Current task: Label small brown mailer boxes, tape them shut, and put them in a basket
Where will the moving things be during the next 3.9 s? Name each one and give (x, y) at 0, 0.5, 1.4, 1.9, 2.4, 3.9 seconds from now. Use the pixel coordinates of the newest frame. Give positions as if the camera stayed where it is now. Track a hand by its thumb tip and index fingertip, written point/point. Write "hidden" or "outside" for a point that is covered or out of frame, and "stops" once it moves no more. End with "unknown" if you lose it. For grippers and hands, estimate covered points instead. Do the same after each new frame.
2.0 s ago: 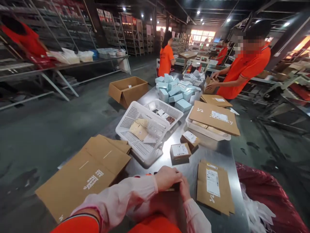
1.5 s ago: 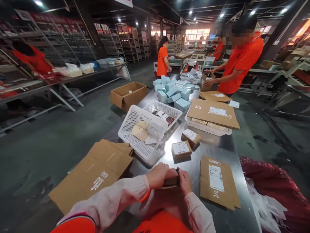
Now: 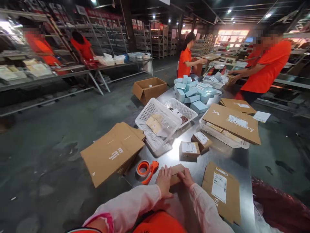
small brown mailer box: (175, 175) (169, 187) (176, 188) (175, 189) (173, 191) (175, 197)
orange tape dispenser: (147, 171) (148, 170) (179, 201) (177, 195) (163, 201) (153, 207)
left hand: (173, 199)/(170, 170) (145, 175)/(149, 165) (165, 206)/(168, 184) (167, 207)/(170, 188) (165, 208)/(168, 191) (168, 208)/(169, 194)
right hand: (177, 172)/(178, 169) (172, 174)/(172, 176) (173, 172)/(178, 180) (173, 177)/(176, 178) (168, 175)/(168, 183) (176, 204)/(172, 176)

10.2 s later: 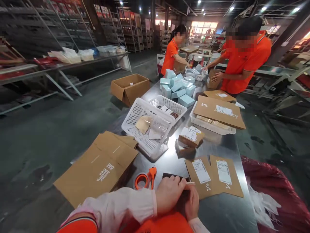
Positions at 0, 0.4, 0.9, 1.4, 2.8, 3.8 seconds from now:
small brown mailer box: (178, 186) (177, 183) (170, 174) (168, 170) (175, 177) (167, 187)
orange tape dispenser: (145, 180) (145, 180) (145, 180) (145, 180) (145, 180) (161, 222)
left hand: (179, 187)/(182, 180) (177, 183)/(178, 176) (167, 183)/(171, 175) (164, 170)/(163, 169) (176, 195)/(169, 167) (159, 226)/(153, 198)

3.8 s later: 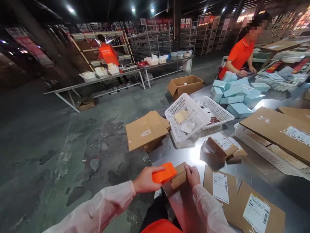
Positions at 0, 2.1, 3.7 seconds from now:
orange tape dispenser: (164, 173) (154, 173) (145, 172)
left hand: (161, 185)/(165, 168) (159, 188)/(167, 174) (150, 187)/(159, 173)
right hand: (186, 166)/(184, 165) (182, 186)/(186, 166) (172, 182)/(176, 174)

